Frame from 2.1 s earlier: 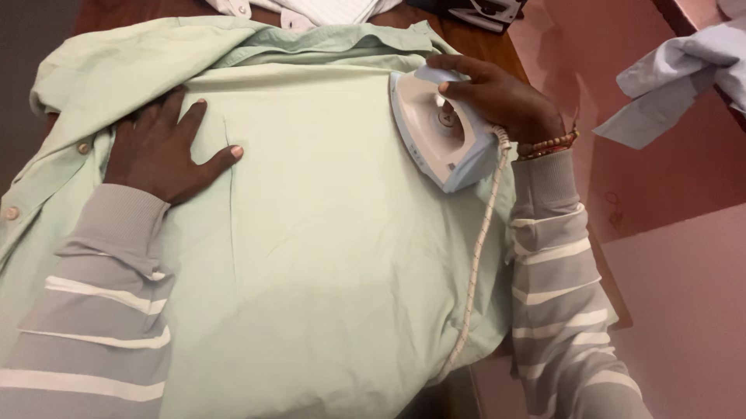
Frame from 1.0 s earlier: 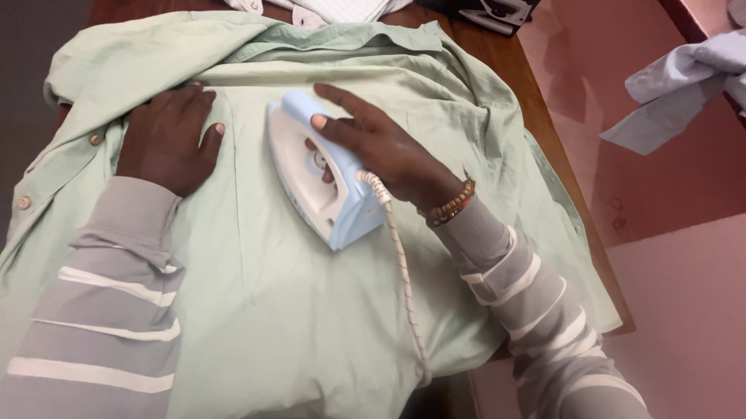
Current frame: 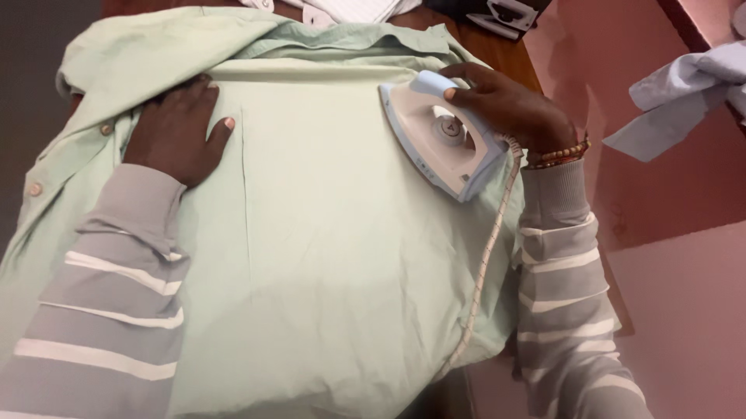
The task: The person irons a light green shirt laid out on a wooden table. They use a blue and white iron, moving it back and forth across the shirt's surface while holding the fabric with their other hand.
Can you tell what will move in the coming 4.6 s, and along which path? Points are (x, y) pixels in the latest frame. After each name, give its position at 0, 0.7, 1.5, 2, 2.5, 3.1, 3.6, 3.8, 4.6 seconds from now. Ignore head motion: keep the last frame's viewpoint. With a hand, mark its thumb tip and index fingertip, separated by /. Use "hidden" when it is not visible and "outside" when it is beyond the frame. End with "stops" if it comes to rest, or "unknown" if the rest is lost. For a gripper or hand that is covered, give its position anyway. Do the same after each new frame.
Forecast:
blue and white iron: (443, 134) (348, 194) (366, 151) (410, 137) (460, 134) (370, 176) (352, 162) (377, 156) (416, 131)
left hand: (229, 121)/(211, 82) (225, 122)/(208, 86) (224, 124)/(208, 89) (224, 125)/(210, 95) stops
right hand: (445, 94)/(443, 71) (347, 154)/(328, 129) (363, 105)/(353, 78) (412, 94)/(402, 67) (462, 95)/(457, 70) (363, 129)/(348, 99) (341, 117)/(342, 96) (367, 112)/(376, 85) (415, 74)/(408, 70)

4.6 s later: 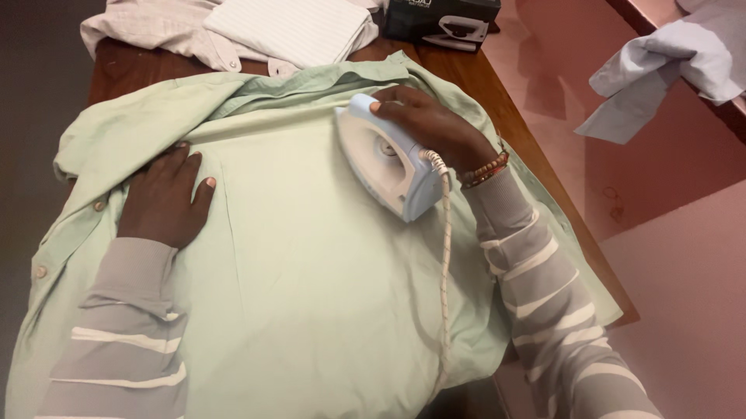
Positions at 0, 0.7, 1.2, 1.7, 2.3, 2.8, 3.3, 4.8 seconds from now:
blue and white iron: (389, 157) (303, 256) (329, 216) (334, 208) (308, 225) (363, 176) (386, 167) (387, 183)
right hand: (377, 107)/(373, 103) (279, 217)/(275, 193) (310, 171)/(311, 155) (312, 159)/(312, 150) (289, 183)/(290, 153) (346, 133)/(338, 109) (366, 120)/(362, 102) (393, 143)/(389, 123)

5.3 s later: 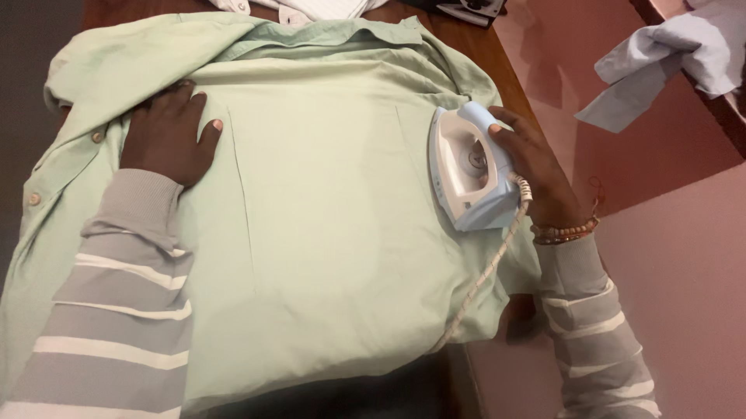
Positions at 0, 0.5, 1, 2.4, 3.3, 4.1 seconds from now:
blue and white iron: (473, 168) (380, 204) (284, 169) (458, 151) (402, 164) (298, 150)
right hand: (494, 127)/(484, 112) (390, 165)/(378, 133) (274, 124)/(265, 99) (479, 107)/(472, 93) (423, 114)/(410, 93) (292, 103)/(293, 82)

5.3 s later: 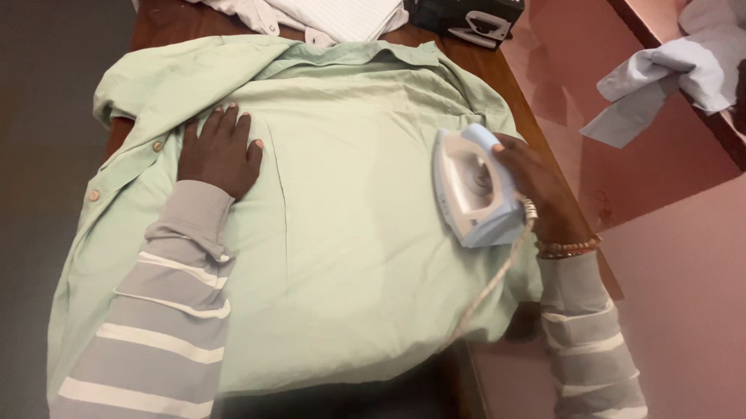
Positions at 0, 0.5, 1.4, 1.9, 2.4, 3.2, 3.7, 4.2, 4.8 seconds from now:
blue and white iron: (477, 187) (504, 194) (317, 232) (354, 176) (374, 158) (415, 125) (439, 119) (350, 142) (341, 145)
left hand: (256, 144)/(243, 115) (245, 121)/(238, 114) (246, 134)/(233, 106) (244, 128)/(221, 102) (281, 140)/(268, 133) (275, 147)/(249, 116) (273, 149)/(248, 115) stops
right hand: (508, 156)/(488, 143) (533, 179)/(525, 151) (312, 193)/(302, 169) (360, 135)/(351, 127) (381, 115)/(370, 108) (426, 86)/(419, 78) (447, 77)/(443, 73) (349, 101)/(341, 87) (336, 103)/(331, 98)

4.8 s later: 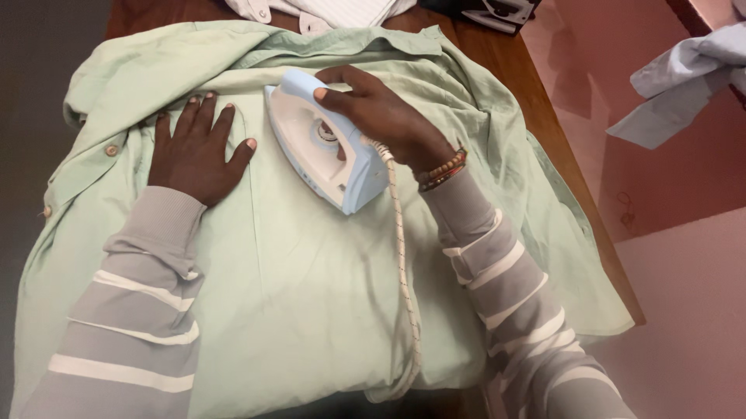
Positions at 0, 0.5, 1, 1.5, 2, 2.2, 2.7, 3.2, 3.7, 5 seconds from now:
blue and white iron: (326, 142) (388, 129) (442, 121) (428, 106) (332, 165) (328, 153) (364, 136) (397, 111) (390, 120) (294, 284)
left hand: (251, 144)/(227, 105) (252, 144)/(228, 106) (252, 145)/(228, 107) (249, 145)/(226, 105) (239, 135)/(224, 108) (242, 136)/(225, 109) (245, 142)/(221, 107) (245, 143)/(222, 108) (244, 143)/(223, 108) (238, 142)/(219, 104)
right hand: (319, 95)/(316, 89) (385, 91)/(384, 67) (441, 86)/(440, 58) (415, 73)/(438, 46) (322, 157)/(321, 118) (312, 143)/(310, 98) (370, 122)/(354, 78) (390, 93)/(406, 61) (369, 71)/(410, 82) (254, 297)/(281, 252)

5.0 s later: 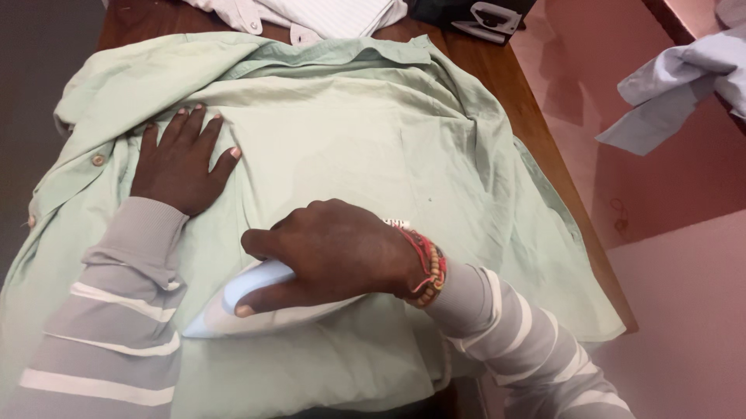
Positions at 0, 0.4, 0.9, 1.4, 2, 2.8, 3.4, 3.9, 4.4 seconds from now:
blue and white iron: (286, 297) (321, 209) (375, 152) (310, 253) (302, 225) (403, 136) (335, 213) (279, 295) (371, 157)
right hand: (244, 311)/(273, 264) (277, 186)/(307, 161) (345, 115)/(383, 109) (289, 271)/(289, 224) (266, 225)/(290, 190) (378, 108)/(409, 92) (314, 211)/(320, 175) (267, 320)/(268, 274) (348, 125)/(367, 103)

